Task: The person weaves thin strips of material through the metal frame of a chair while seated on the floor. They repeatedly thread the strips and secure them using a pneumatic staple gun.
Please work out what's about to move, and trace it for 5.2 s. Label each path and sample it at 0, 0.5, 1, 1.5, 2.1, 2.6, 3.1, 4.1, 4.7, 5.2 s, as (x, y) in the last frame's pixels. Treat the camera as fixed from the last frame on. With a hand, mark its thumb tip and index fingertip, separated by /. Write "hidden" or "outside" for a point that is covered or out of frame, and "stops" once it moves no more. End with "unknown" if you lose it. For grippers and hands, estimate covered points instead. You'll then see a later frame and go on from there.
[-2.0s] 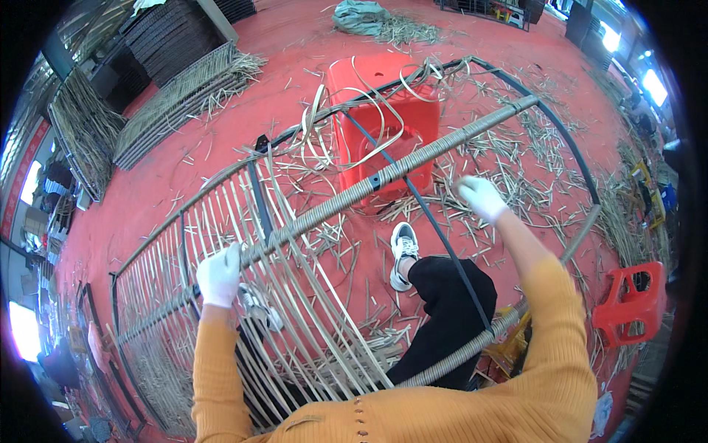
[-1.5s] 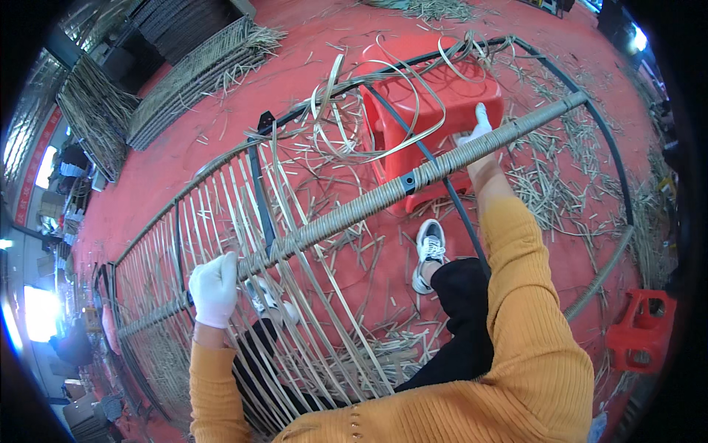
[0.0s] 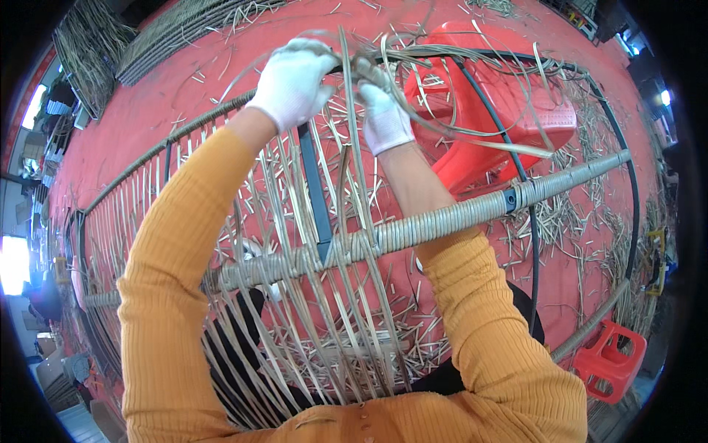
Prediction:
metal chair frame with woven strips: (326, 255) (323, 258) (323, 261) (320, 264) (322, 269) (316, 264) (328, 253) (328, 253) (340, 261) (323, 241)
thin beige weaving strip: (371, 75) (365, 60) (350, 53) (347, 60) (342, 64) (334, 58) (335, 60) (439, 378) (423, 377) (428, 411)
left hand: (328, 78)/(332, 61) (339, 36)/(335, 45) (346, 49)/(329, 50) (325, 51)/(324, 57) (317, 57)/(313, 60) (310, 52)/(303, 57) (301, 28)/(295, 31) (443, 352)/(447, 346) (409, 220)/(398, 205) (402, 209)/(393, 190)
right hand: (363, 86)/(359, 69) (348, 81)/(348, 70) (337, 52)/(338, 54) (345, 70)/(343, 63) (342, 72)/(336, 66) (353, 63)/(354, 53) (348, 95)/(348, 96) (439, 394)/(430, 397) (430, 407)/(420, 414) (444, 434)/(436, 438)

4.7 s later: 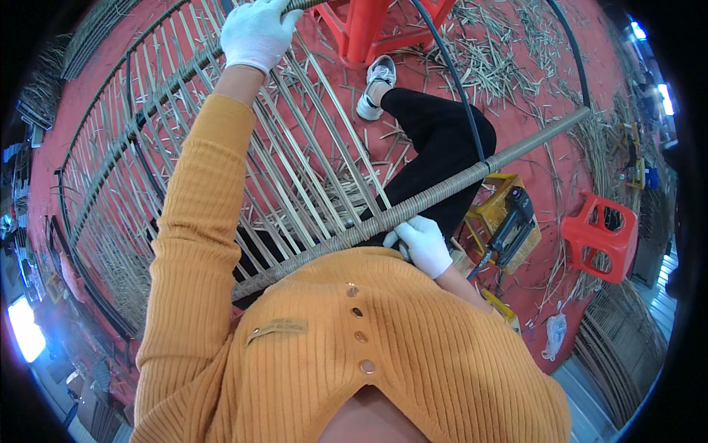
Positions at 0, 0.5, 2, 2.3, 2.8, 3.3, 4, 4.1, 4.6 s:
metal chair frame with woven strips: (249, 42) (240, 39) (238, 48) (238, 51) (243, 57) (230, 42) (224, 39) (225, 36) (250, 46)
black pneumatic staple gun: (513, 221) (513, 221) (513, 221) (513, 221) (513, 221) (513, 221) (513, 221) (513, 221) (536, 224)
thin beige weaving strip: (376, 186) (371, 164) (317, 73) (318, 77) (316, 79) (315, 85) (288, 40) (316, 104) (337, 87)
left hand: (299, 12)/(289, 5) (293, 8)/(287, 4) (265, 8)/(260, 6) (279, 12)/(277, 8) (293, 14)/(289, 23) (284, 10)/(282, 21) (283, 13)/(279, 20) (285, 10)/(280, 18) outside/(290, 5)
right hand: (396, 222)/(389, 237) (391, 184)/(391, 208) outside outside (304, 27)/(306, 28) (366, 3)/(365, 12) (366, 43)/(363, 27) (503, 147)/(515, 134) (530, 222)/(535, 220)

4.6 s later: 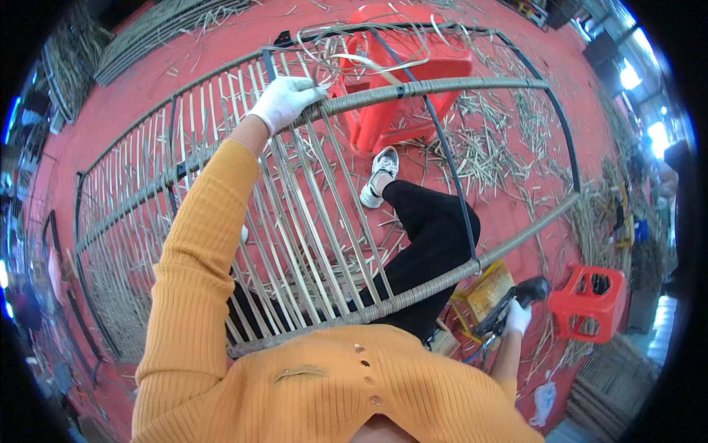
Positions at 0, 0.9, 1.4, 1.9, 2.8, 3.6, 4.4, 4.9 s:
metal chair frame with woven strips: (277, 122) (314, 133) (292, 123) (276, 119) (274, 143) (268, 185) (256, 183) (258, 177)
black pneumatic staple gun: (518, 301) (347, 75) (555, 289) (498, 294) hidden hidden hidden hidden
thin beige weaving strip: (348, 177) (357, 168) (314, 134) stops
left hand: (323, 92)/(321, 98) (338, 96)/(332, 101) (300, 77)/(306, 79) (126, 332)/(128, 344) (128, 255)/(129, 251) (274, 43)/(280, 42) (296, 33)/(289, 39) (287, 31)/(289, 29)
right hand: (512, 300)/(517, 298) (380, 98)/(387, 101) (548, 297)/(548, 295) (501, 295)/(517, 291) (503, 221)/(498, 222) (298, 54)/(309, 61) (313, 71)/(308, 71) (295, 55)/(294, 59)

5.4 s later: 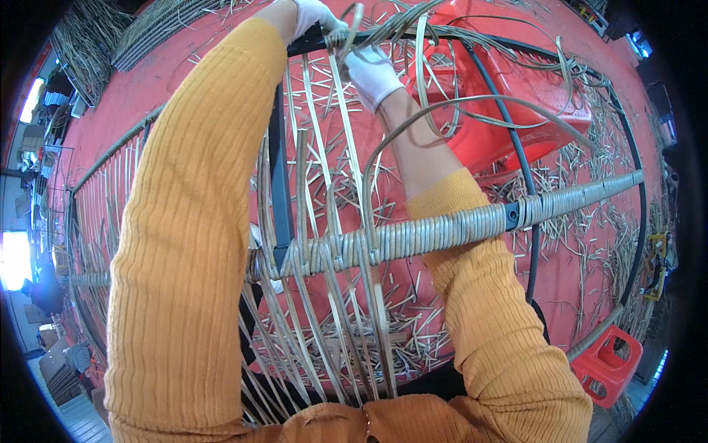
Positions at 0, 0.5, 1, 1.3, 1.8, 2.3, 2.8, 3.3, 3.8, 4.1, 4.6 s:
metal chair frame with woven strips: (283, 259) (286, 248) (286, 250) (288, 250) (293, 250) (293, 244) (296, 280) (296, 280) (303, 228) (300, 222) (286, 229)
thin beige weaving strip: (350, 35) (363, 208) (359, 51) (350, 56) (369, 34) (361, 37) (409, 217) (406, 290) (412, 343) (414, 355) (410, 309)
left hand: (340, 27)/(334, 34) (343, 44)/(334, 36) (343, 49)/(341, 39) (343, 48)/(346, 33) (349, 30)/(336, 38) (346, 26)/(330, 26) (448, 192)/(446, 179) (410, 389)/(410, 381) (404, 192)/(391, 160) (409, 190)/(398, 162) (369, 181)/(363, 167)
right hand: (335, 51)/(332, 58) (400, 316)/(405, 311) (353, 55)/(344, 59) (354, 56)/(342, 61) (342, 55)/(343, 52) (345, 56)/(346, 53) (405, 265)/(398, 257) (451, 406)/(456, 394) (424, 411)/(413, 411) (421, 438)/(414, 434) (392, 157)/(387, 174)

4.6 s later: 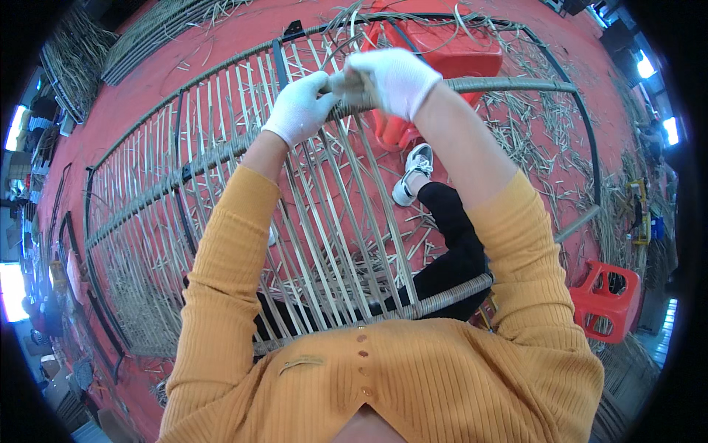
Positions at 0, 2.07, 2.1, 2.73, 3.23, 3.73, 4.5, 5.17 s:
metal chair frame with woven strips: (288, 127) (296, 118) (296, 121) (304, 124) (306, 125) (301, 118) (294, 143) (294, 167)
black pneumatic staple gun: hidden (526, 296) (533, 297) (424, 84) (421, 83) (542, 305) hidden hidden
thin beige weaving strip: (374, 172) (378, 167) (379, 169) (405, 161) (406, 165) (364, 172) stops
left hand: (335, 94)/(331, 90) (363, 89)/(356, 95) (364, 88)/(357, 94) (369, 87)/(361, 90) (369, 84)/(361, 90) (318, 81)/(315, 68) (237, 145)/(231, 160) (334, 40)/(329, 35)
right hand: (342, 69)/(341, 78) (517, 301)/(525, 299) (522, 300)/(527, 297) (440, 109)/(439, 110) (440, 104)/(446, 111) (533, 313)/(538, 305) (503, 268)/(502, 258) (355, 139)/(349, 137)

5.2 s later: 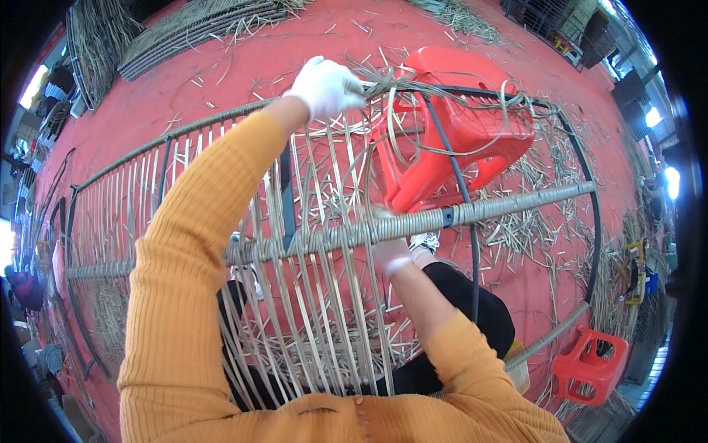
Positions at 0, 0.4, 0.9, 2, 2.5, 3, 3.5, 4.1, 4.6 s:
metal chair frame with woven strips: (292, 244) (279, 269) (281, 271) (268, 262) (276, 256) (275, 254) (272, 260) stops
thin beige weaving strip: (374, 89) (361, 97) (351, 109) (346, 112) (362, 175) (351, 101) (353, 90) (356, 91) (362, 172)
left hand: (356, 98)/(352, 90) (350, 73)/(343, 81) (341, 81)/(333, 85) (347, 81)/(341, 78) (346, 90)/(339, 85) (340, 93)/(347, 79) (352, 80)/(337, 87) (347, 89)/(345, 82) (354, 89)/(350, 80)
right hand: (362, 220)/(357, 215) (348, 100)/(354, 92) (344, 98)/(341, 89) (368, 165)/(366, 166) (371, 225)/(373, 216) (346, 106)/(339, 109) (348, 90)/(348, 82) (353, 96)/(356, 91) (360, 217)/(362, 207)

